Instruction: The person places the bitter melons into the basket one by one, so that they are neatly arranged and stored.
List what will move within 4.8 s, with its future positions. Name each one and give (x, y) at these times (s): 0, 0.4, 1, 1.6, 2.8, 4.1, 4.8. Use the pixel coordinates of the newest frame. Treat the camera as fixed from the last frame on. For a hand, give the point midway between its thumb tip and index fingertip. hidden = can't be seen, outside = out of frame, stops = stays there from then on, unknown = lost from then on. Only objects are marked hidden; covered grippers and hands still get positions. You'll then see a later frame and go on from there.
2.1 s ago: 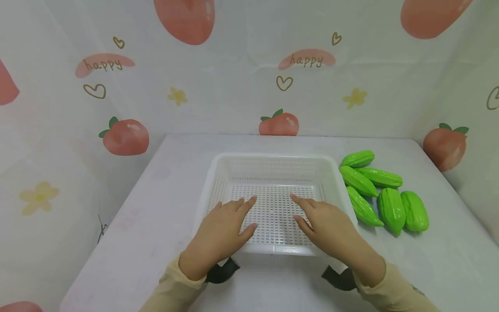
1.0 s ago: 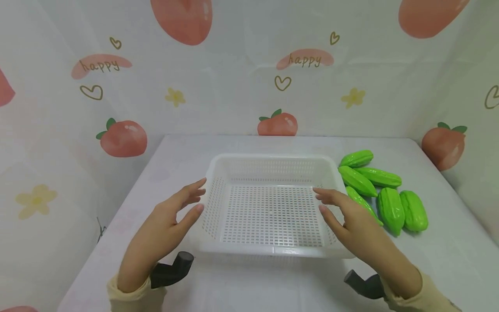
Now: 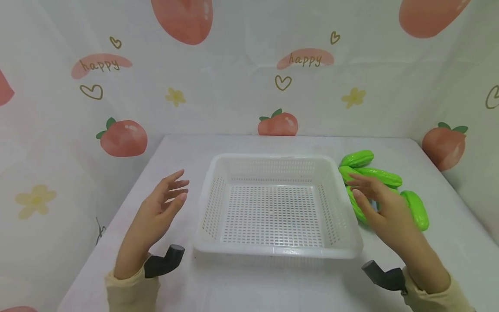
left hand: (182, 184) (181, 183) (187, 185) (194, 189) (200, 195) stops
right hand: (350, 185) (361, 179) (367, 177) (358, 183) (353, 192) (353, 197) (353, 198)

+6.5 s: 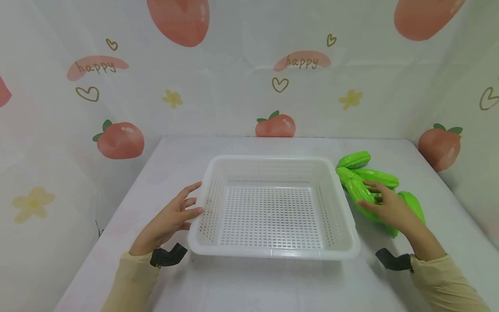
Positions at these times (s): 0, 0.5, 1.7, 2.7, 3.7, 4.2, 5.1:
green bitter melon: (363, 199) (370, 183) (313, 166) (270, 180) (246, 196) (235, 197) (229, 199)
right hand: (360, 193) (367, 173) (307, 152) (264, 168) (241, 185) (230, 185) (226, 188)

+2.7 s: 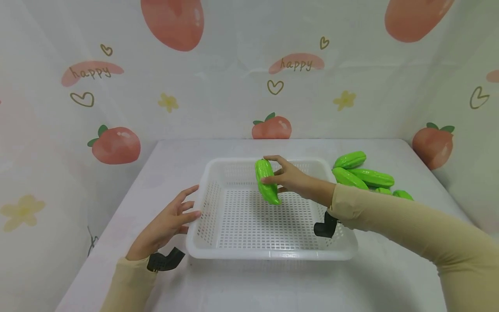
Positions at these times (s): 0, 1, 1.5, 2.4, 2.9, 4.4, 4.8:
green bitter melon: (267, 181) (244, 198) (233, 199) (227, 202) stops
right hand: (261, 170) (238, 187) (227, 188) (223, 191) stops

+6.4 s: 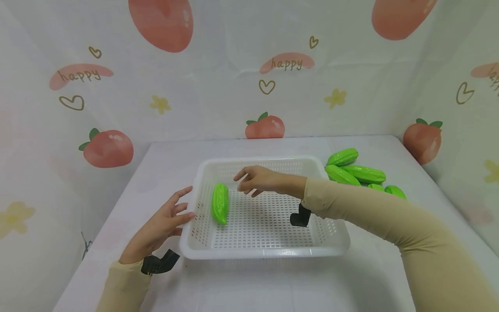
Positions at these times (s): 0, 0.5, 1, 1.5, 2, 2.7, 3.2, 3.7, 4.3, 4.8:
green bitter melon: (396, 193) (396, 193) (396, 193) (396, 193) (396, 193) (396, 193) (396, 193) (396, 193) (396, 193) (388, 204)
right hand: (234, 186) (251, 168) (279, 148) (313, 139) (356, 142) (406, 163) (413, 182) unknown

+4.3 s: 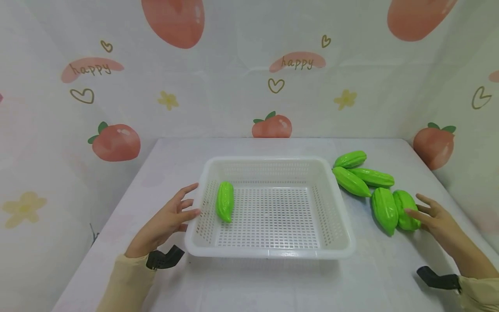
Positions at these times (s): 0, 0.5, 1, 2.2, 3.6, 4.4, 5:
green bitter melon: (406, 210) (406, 210) (406, 211) (413, 186) (338, 154) (302, 157) (277, 171)
right hand: (413, 201) (410, 202) (413, 201) (421, 180) (344, 151) (303, 153) (279, 160)

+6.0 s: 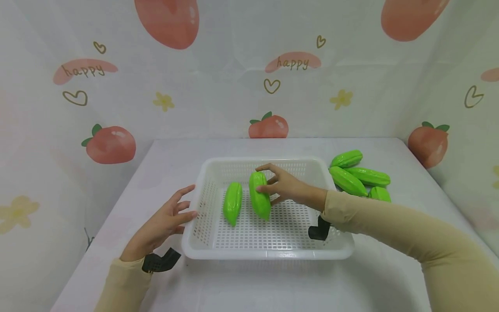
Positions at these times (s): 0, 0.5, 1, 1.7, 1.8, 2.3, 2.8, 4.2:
green bitter melon: (260, 195) (256, 202) (252, 203) (245, 204) stops
right hand: (254, 180) (250, 186) (248, 188) (243, 189) (242, 190) stops

